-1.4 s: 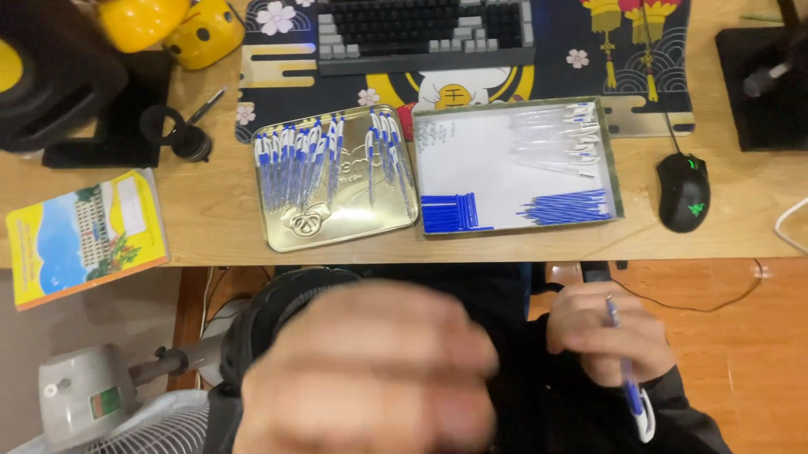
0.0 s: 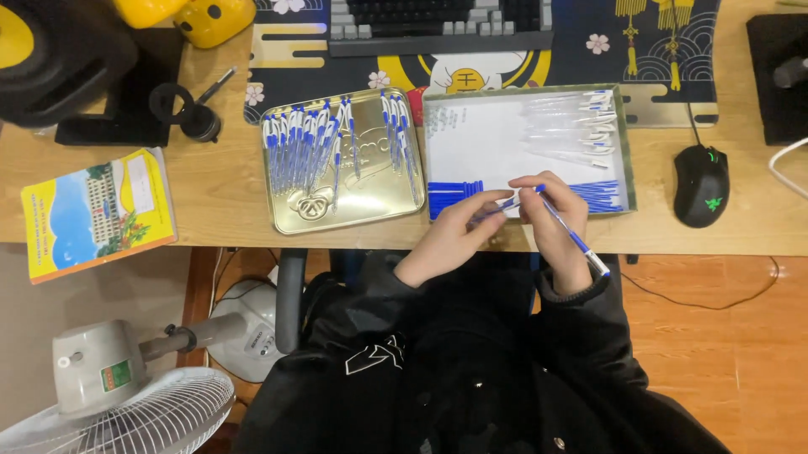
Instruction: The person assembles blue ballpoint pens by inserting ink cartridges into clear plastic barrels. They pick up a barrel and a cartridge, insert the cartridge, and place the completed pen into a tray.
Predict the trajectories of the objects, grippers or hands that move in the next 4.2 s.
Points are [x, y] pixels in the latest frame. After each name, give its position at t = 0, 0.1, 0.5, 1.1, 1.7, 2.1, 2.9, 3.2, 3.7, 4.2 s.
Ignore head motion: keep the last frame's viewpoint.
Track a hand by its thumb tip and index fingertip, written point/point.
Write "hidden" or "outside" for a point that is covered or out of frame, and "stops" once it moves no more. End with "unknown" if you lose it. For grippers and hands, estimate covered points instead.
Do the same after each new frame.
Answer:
blue and white ballpoint pen: [574, 233] [557, 234] [553, 251] [563, 243] [545, 248] [583, 239] [501, 202] [540, 201] [549, 210] [662, 159]
clear pen barrel with white clip: [505, 204] [507, 208] [487, 186] [492, 197] hidden hidden [476, 194] [504, 156] [523, 141] [637, 63]
short blue plastic pen tube: hidden hidden hidden hidden [504, 216] [534, 197] hidden hidden hidden [497, 196]
left hand: [507, 220]/[513, 193] [501, 198]/[519, 190] [482, 187]/[482, 152] [492, 199]/[498, 179] [505, 222]/[508, 211] [499, 209]/[515, 204] [447, 178]/[455, 176] [451, 180]/[453, 167] [496, 203]/[502, 186] [485, 199]/[491, 186]
right hand: [524, 185]/[511, 182] [514, 191]/[506, 174] [499, 216]/[504, 207] [509, 202]/[507, 202] [512, 215]/[511, 212] [559, 182]/[553, 189] [498, 184]/[495, 174] [513, 169]/[501, 156] [511, 161]/[511, 156] [621, 108]/[629, 100]

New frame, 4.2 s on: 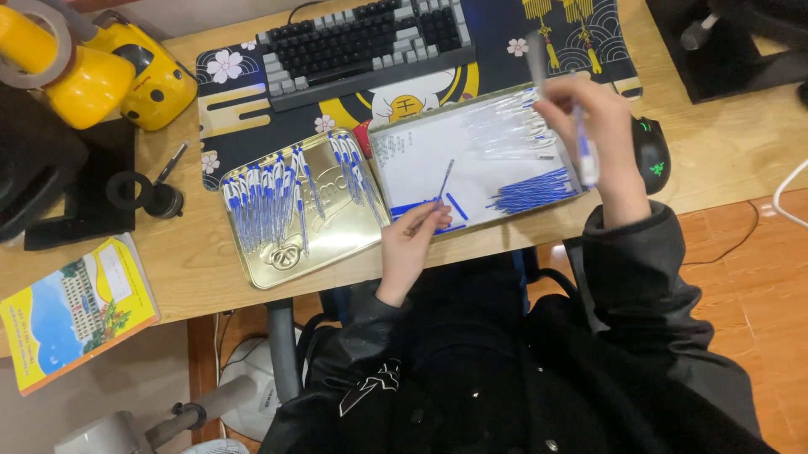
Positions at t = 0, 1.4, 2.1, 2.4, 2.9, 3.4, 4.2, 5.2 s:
blue and white ballpoint pen: [583, 145] [432, 167] [549, 201] [546, 200] [523, 203] [434, 197] [391, 168] [369, 152]
thin blue ink cartridge: [444, 184] [376, 160] [523, 186] hidden hidden hidden hidden hidden
blue and white ballpoint pen: hidden hidden hidden [358, 176] [348, 168] [348, 191] [329, 173] [322, 175]
left hand: [437, 216]/[441, 202] [383, 200]/[385, 188] [376, 208]/[372, 198] [370, 207]/[360, 191] [351, 209]/[340, 189] [347, 207]/[336, 185] [332, 205]/[321, 181] [324, 196]/[316, 174]
right hand: [536, 107]/[540, 99] [381, 159]/[369, 157] [535, 179]/[533, 179] [525, 174]/[526, 172] [500, 181]/[497, 178] [420, 181]/[410, 174] [396, 143]/[392, 138] [369, 133]/[368, 128]

